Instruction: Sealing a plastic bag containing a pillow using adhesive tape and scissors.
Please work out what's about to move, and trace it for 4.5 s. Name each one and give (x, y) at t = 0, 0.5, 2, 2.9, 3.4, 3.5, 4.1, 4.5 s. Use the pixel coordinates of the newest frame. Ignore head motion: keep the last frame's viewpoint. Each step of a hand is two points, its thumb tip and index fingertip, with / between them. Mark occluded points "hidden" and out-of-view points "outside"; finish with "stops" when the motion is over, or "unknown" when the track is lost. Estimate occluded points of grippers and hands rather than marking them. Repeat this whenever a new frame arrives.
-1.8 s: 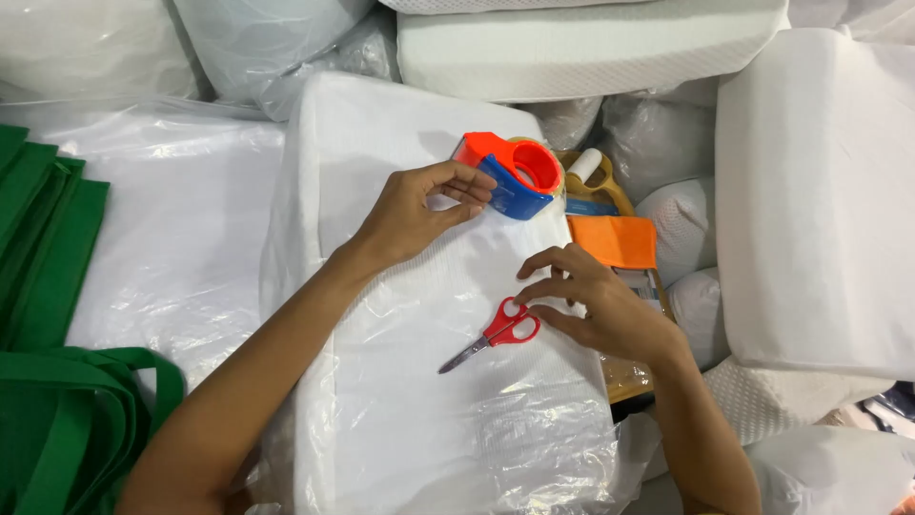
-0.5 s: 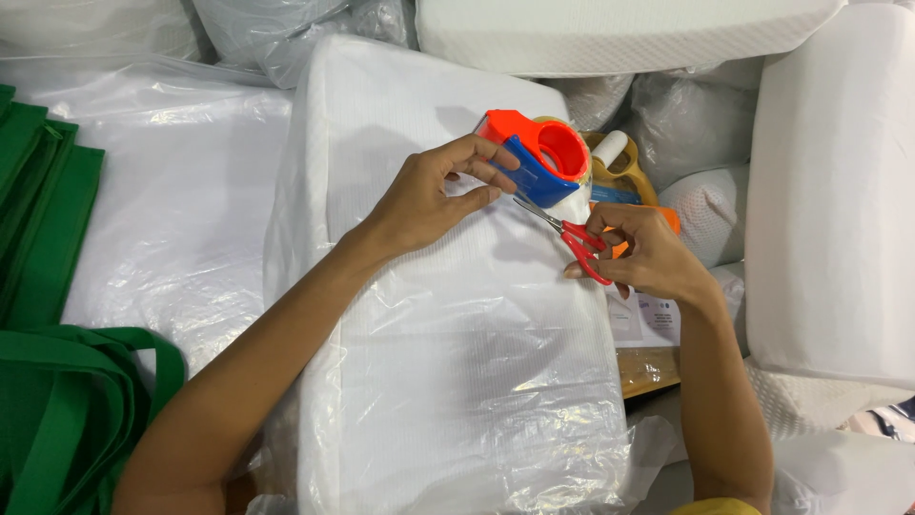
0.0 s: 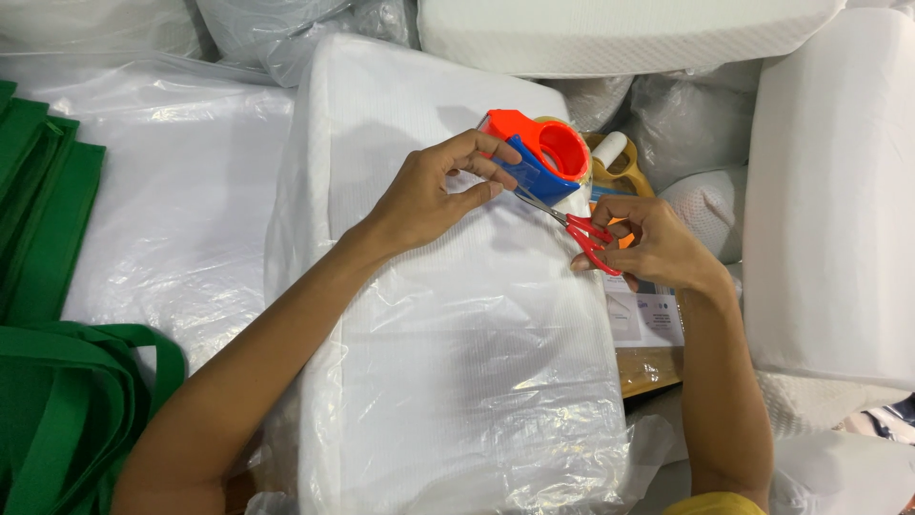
right hand: (587, 260)/(601, 249) (578, 252)/(590, 243) (575, 244)/(594, 241) (579, 239)/(599, 241) (574, 243)/(593, 236) (573, 243)/(591, 239) (568, 248)/(587, 244) (575, 250)/(589, 249)

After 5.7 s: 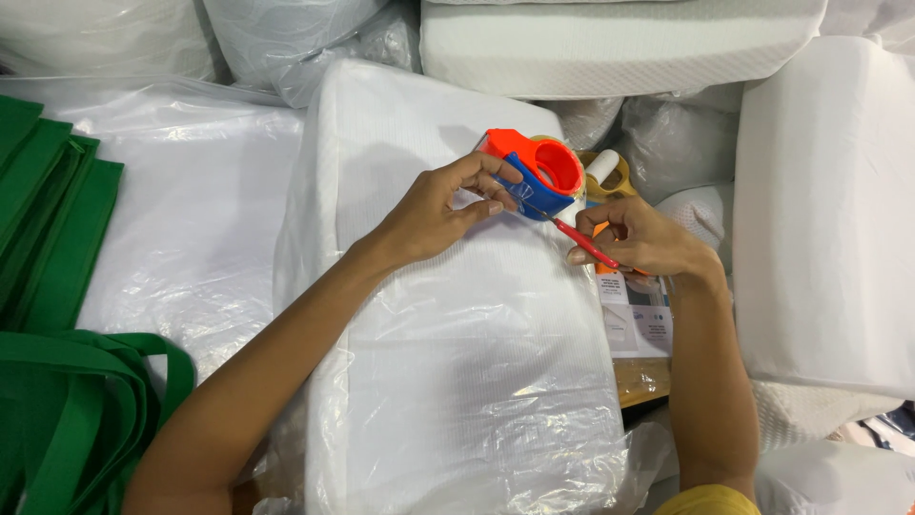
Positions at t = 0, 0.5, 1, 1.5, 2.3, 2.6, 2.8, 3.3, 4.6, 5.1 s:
right hand: (571, 257)/(593, 260) (561, 255)/(582, 258) (568, 261)/(583, 263) (570, 254)/(575, 265) (569, 253)/(573, 270) (561, 256)/(569, 263) (562, 256)/(569, 260) (575, 260)/(587, 268) (558, 250)/(571, 254) (556, 250)/(568, 253)

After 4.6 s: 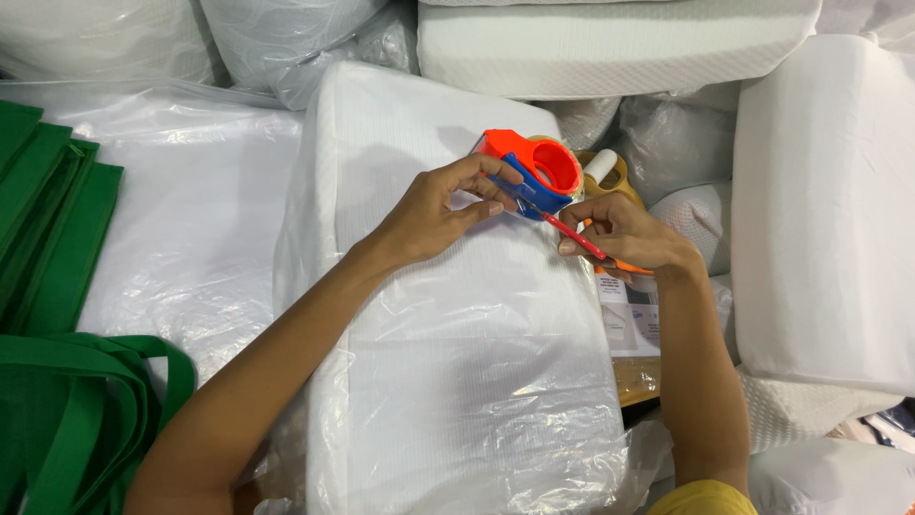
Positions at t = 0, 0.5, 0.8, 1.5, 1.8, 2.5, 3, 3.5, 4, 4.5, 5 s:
red-handled scissors: (558, 226) (555, 224) (556, 224) (555, 223) (561, 246) (512, 326) stops
small piece of clear tape: hidden hidden hidden hidden (508, 190) (527, 210) (542, 203) (535, 217) (524, 211) (522, 228) (545, 221)
left hand: (502, 209)/(521, 182) (501, 210)/(520, 184) (500, 209)/(521, 183) (498, 212)/(521, 182) (498, 215)/(522, 174) (494, 237)/(529, 189) (510, 236)/(535, 196) (532, 232)/(524, 209) (521, 222)/(515, 220) (516, 232)/(515, 219) (509, 208)/(546, 196)
right hand: (556, 248)/(570, 253) (554, 249)/(567, 252) (553, 246)/(567, 252) (554, 249)/(569, 249) (570, 276)/(583, 261) (554, 285)/(558, 269) (557, 207)/(556, 205) (549, 222)/(546, 220) (535, 246)/(537, 200) (549, 239)/(536, 235) (544, 231)/(551, 220)

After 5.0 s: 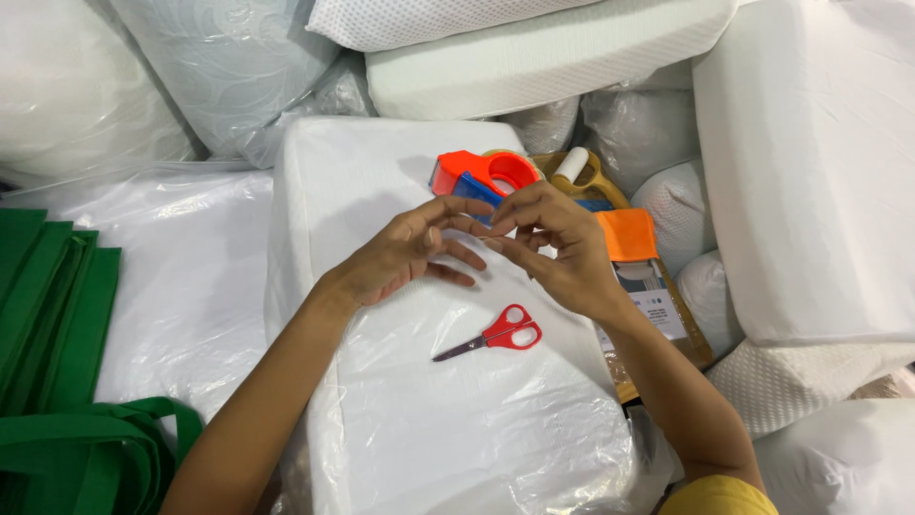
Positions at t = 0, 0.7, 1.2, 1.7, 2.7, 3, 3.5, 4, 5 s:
small piece of clear tape: (488, 233) (487, 214) (523, 161) (523, 141) (507, 145) (510, 142) (508, 149) hidden hidden
left hand: (436, 229)/(491, 209) (469, 219)/(469, 212) (472, 230)/(461, 174) (464, 219)/(459, 191) (465, 220)/(460, 193) (464, 222)/(459, 194) (463, 222)/(459, 194) (463, 223)/(459, 197) (449, 237)/(456, 216)
right hand: (491, 242)/(495, 231) (491, 231)/(504, 186) (529, 161)/(530, 155) (529, 140)/(541, 134) (509, 148)/(511, 131) (511, 146)/(515, 126) (507, 153)/(508, 133) (503, 159)/(502, 134) (502, 225)/(499, 213)

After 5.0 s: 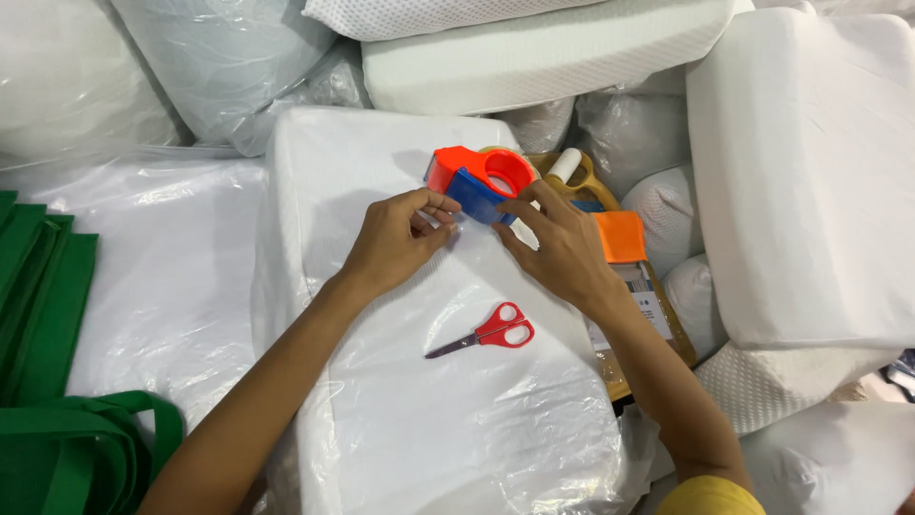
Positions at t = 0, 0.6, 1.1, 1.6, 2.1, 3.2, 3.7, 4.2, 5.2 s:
orange and blue tape dispenser: (483, 183) (480, 183) (476, 182) (475, 184) (479, 182) (497, 194) (493, 195) (507, 202) (496, 200)
left hand: (447, 232)/(455, 211) (450, 236)/(457, 216) (466, 242)/(464, 228) (454, 231)/(454, 223) (435, 212)/(438, 206) (403, 184)/(402, 184) (377, 162)/(377, 165) (426, 221)/(428, 213) (441, 240)/(439, 224)
right hand: (501, 221)/(498, 210) (498, 233)/(495, 226) (481, 233)/(477, 224) (491, 207)/(495, 198) (505, 198)/(507, 192) (532, 213)/(531, 211) (530, 219)/(527, 217) (531, 224)/(535, 220) (450, 228)/(455, 228)

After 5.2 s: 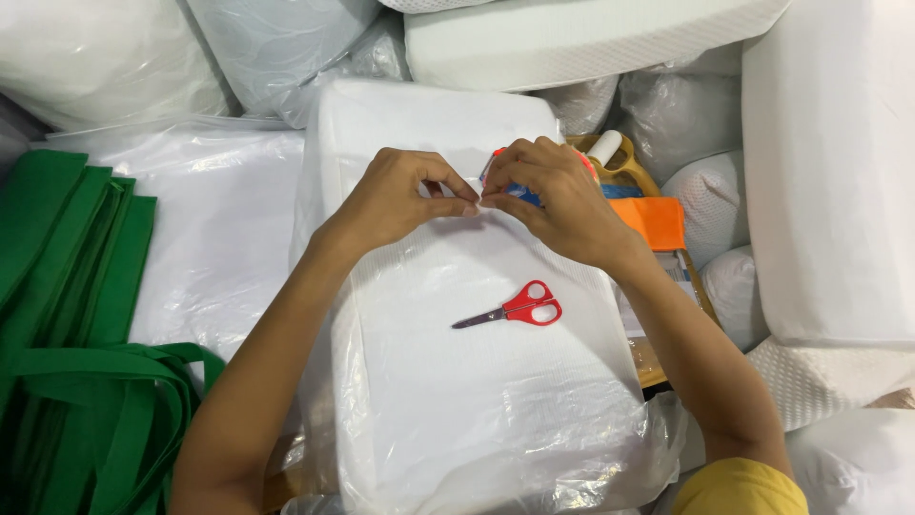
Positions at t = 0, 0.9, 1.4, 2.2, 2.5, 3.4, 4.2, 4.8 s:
red-handled scissors: (509, 310) (509, 310) (509, 310) (509, 310) (509, 310) (512, 309) (588, 198) (536, 189)
left hand: (474, 212)/(473, 196) (476, 207)/(475, 204) (482, 216)/(479, 201) (481, 237)/(482, 209) (494, 209)/(491, 195) (474, 182)/(471, 185) (477, 179)/(476, 186) (485, 190)/(482, 190)
right hand: (484, 200)/(489, 200) (495, 204)/(501, 196) (503, 201)/(503, 199) (502, 208)/(505, 200) (502, 208)/(505, 203) (544, 315)/(537, 302) (622, 208)/(629, 187) (556, 228)/(605, 179)

